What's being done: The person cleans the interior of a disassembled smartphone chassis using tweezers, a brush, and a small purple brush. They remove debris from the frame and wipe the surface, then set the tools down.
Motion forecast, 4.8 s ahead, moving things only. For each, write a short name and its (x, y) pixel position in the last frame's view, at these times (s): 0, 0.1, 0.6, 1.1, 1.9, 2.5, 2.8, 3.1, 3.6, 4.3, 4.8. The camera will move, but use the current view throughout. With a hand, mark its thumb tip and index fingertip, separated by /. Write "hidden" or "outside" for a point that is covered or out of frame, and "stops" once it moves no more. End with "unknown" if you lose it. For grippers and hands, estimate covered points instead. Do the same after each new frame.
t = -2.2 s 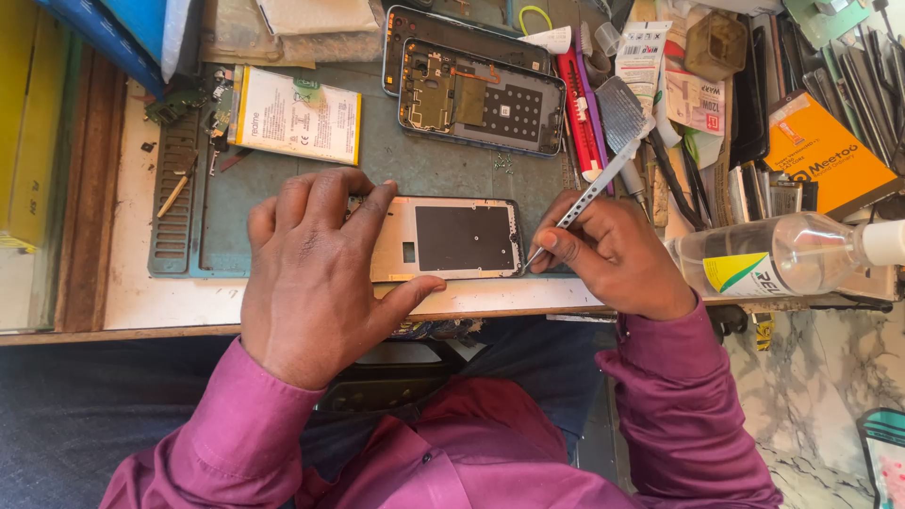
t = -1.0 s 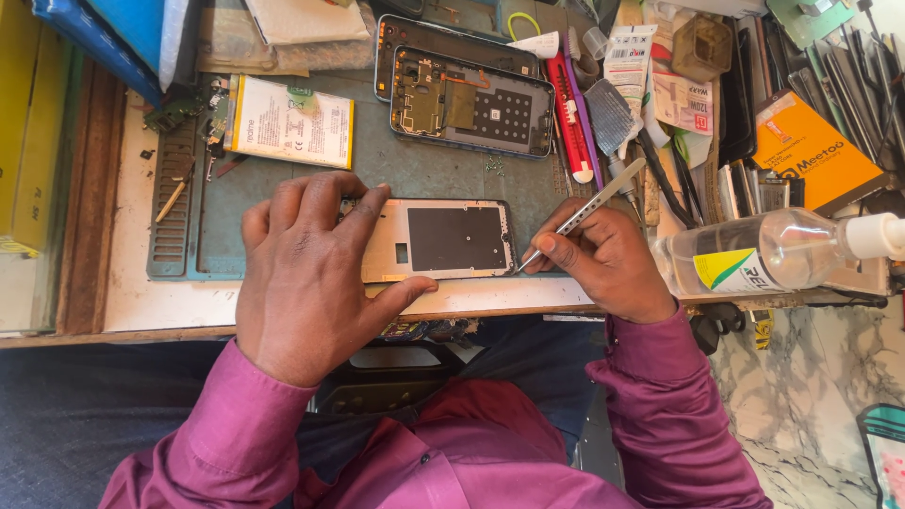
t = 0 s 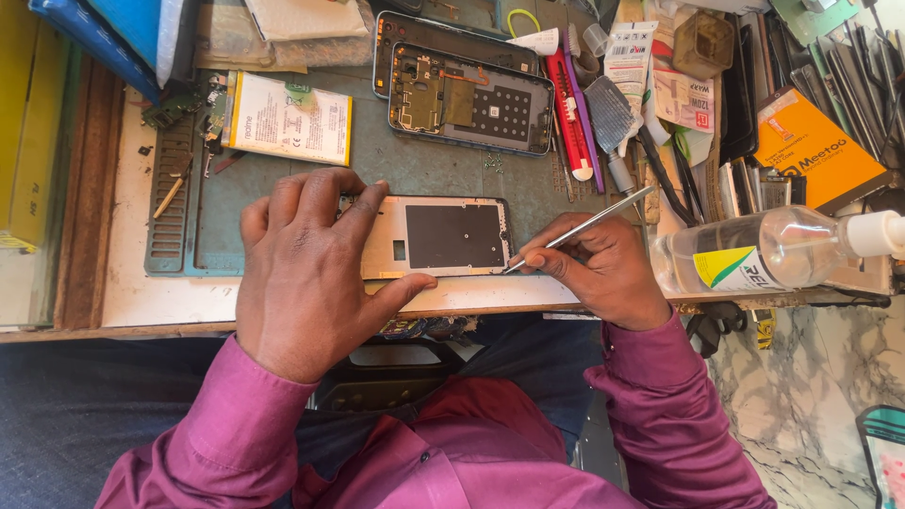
metal tweezers: (580, 229) (580, 229) (569, 242) (573, 233) (573, 305) (577, 268) (598, 283) (568, 357) (633, 326) (610, 298) (622, 324)
left hand: (428, 282)/(378, 183) (430, 284)/(379, 183) (430, 285)/(380, 183) (431, 285)/(383, 184) (487, 363)/(454, 361) (480, 397)/(438, 379) (476, 393)/(439, 374) (483, 390)/(470, 360) (480, 413)/(432, 397) (406, 281)/(384, 186) (410, 277)/(381, 173)
right hand: (531, 258)/(530, 257) (530, 261)/(528, 259) (518, 266)/(516, 259) (524, 256)/(521, 248) (547, 311)/(557, 287) (534, 277)/(539, 257) (556, 297)/(555, 281) (536, 387)/(529, 356) (608, 344)/(591, 335) (580, 304)/(574, 298) (605, 346)/(582, 334)

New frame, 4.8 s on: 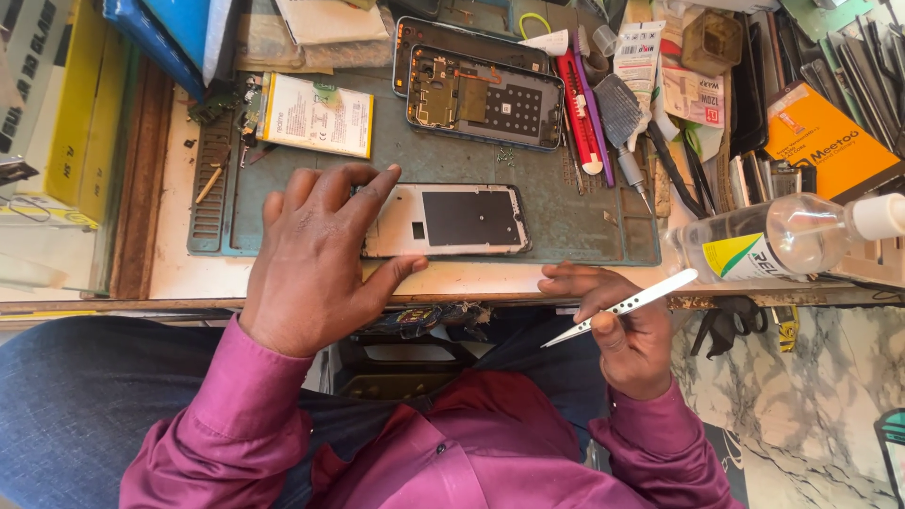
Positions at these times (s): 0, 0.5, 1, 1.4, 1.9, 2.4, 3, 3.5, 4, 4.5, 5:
metal tweezers: (621, 308) (623, 256) (615, 267) (617, 274) (603, 268) (585, 266) (541, 268) (494, 264) (461, 267) (466, 267) (574, 279)
left hand: (418, 264)/(391, 168) (412, 269)/(375, 174) (409, 266)/(393, 158) (396, 250)/(403, 160) (395, 250)/(403, 164) (394, 249)/(402, 163) (372, 218)/(399, 165) (371, 200)/(390, 164) (358, 184)/(385, 167) (360, 189)/(386, 166) (354, 210)/(393, 165)
right hand: (603, 328)/(584, 320) (598, 257)/(600, 236) (581, 268)/(588, 247) (577, 277)/(579, 264) (564, 272)/(571, 262) (548, 274)/(553, 259) (504, 273)/(508, 256) (449, 271)/(453, 254) (413, 273)/(420, 257) (425, 273)/(427, 256) (530, 278)/(534, 259)

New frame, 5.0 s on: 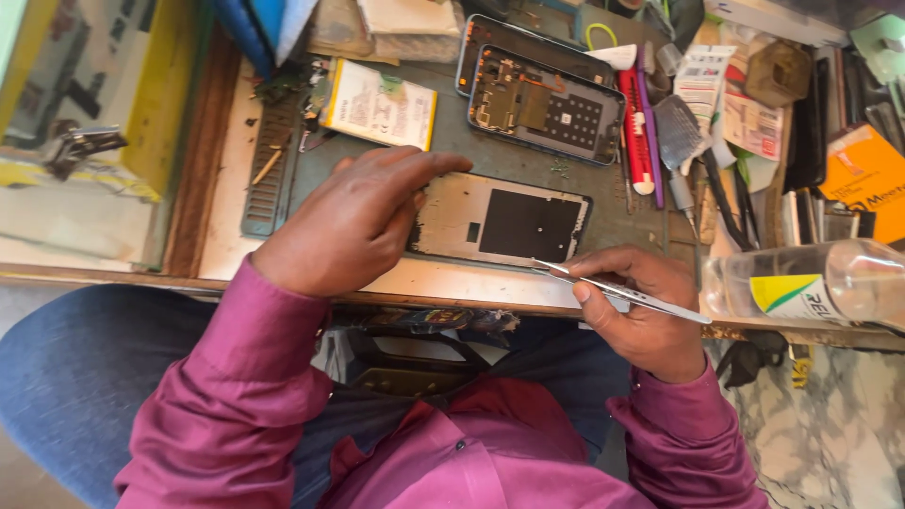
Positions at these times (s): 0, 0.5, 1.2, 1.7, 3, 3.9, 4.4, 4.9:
metal tweezers: (622, 293) (642, 292) (584, 290) (545, 281) (550, 273) (564, 268) (553, 270) (525, 267)
right hand: (576, 287)/(580, 268) (599, 284)/(604, 271) (542, 286)/(552, 272) (505, 280)/(512, 262) (508, 270)/(513, 254) (527, 267)/(521, 252) (514, 269)/(508, 254) (485, 267)/(479, 249)

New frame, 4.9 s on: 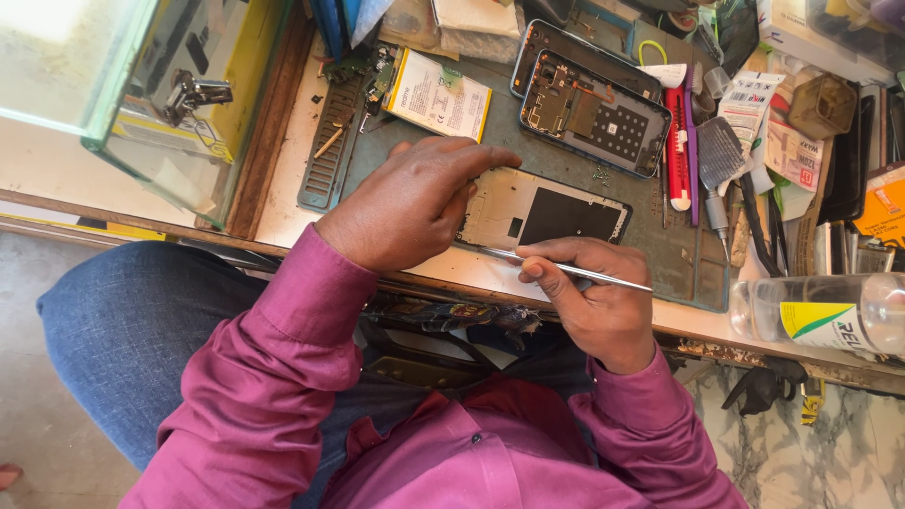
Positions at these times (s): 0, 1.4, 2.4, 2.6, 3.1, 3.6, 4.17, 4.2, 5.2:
metal tweezers: (567, 269) (541, 272) (614, 267) (626, 279) (814, 311) (589, 279) (593, 272) stops
right hand: (529, 265)/(523, 248) (497, 262)/(495, 244) (583, 256)/(580, 233) (594, 270)/(594, 245) (815, 289)/(797, 267) (550, 260)/(549, 256) (551, 260)/(546, 250) (553, 260)/(548, 250) (561, 252)/(550, 249)

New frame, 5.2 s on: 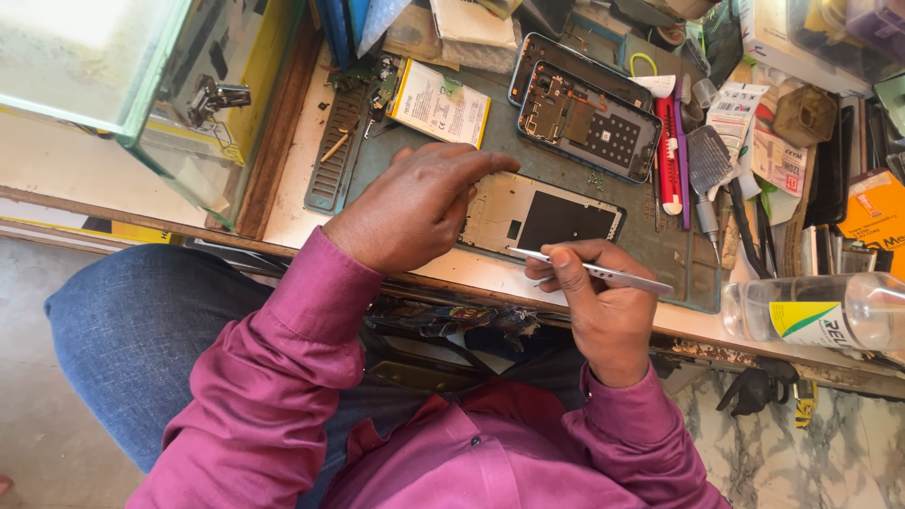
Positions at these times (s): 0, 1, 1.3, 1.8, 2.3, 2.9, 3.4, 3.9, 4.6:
metal tweezers: (591, 270) (595, 271) (594, 277) (576, 277) (583, 274) (580, 275) (586, 324) (596, 347) (576, 263)
left hand: (466, 190)/(508, 160) (465, 193)/(510, 160) (464, 194)/(510, 160) (465, 190)/(507, 160) (466, 189)/(509, 158) (464, 191)/(507, 161) (453, 192)/(503, 155) (510, 347)/(499, 329) (451, 281)/(435, 267)
right hand: (559, 255)/(548, 253) (571, 257)/(558, 251) (564, 263)/(555, 258) (538, 265)/(534, 261) (552, 262)/(541, 257) (552, 267)/(543, 257) (550, 326)/(549, 305) (557, 354)/(552, 334) (528, 259)/(531, 247)

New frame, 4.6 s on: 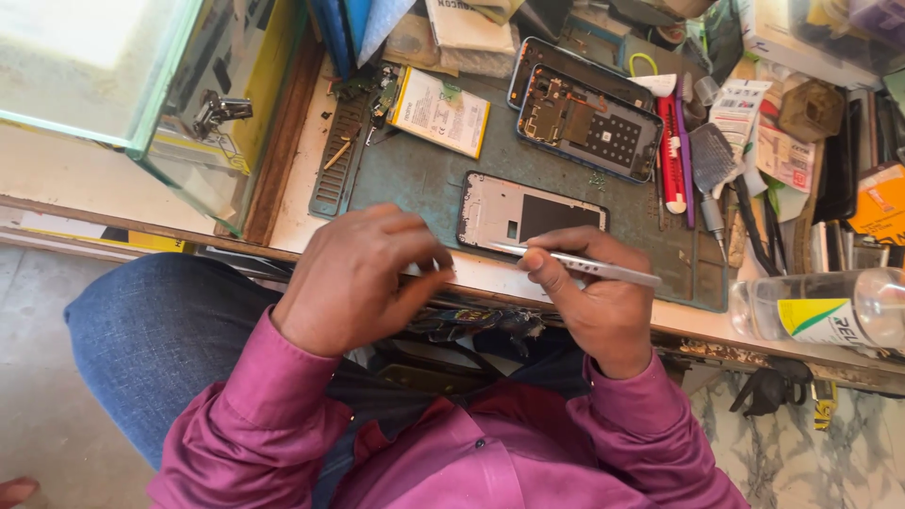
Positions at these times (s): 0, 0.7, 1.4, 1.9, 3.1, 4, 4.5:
metal tweezers: (577, 263) (560, 260) (560, 301) (664, 295) (551, 229) (548, 223) (546, 222)
left hand: (453, 282)/(438, 269) (446, 327)/(434, 311) (475, 334)/(464, 298) (482, 345)/(442, 318) (461, 189)/(428, 174) stops
right hand: (529, 260)/(532, 248) (516, 255)/(519, 252) (527, 306)/(527, 289) (627, 289)/(626, 276) (502, 232)/(504, 221) (503, 223)/(508, 219) (505, 227)/(505, 230)

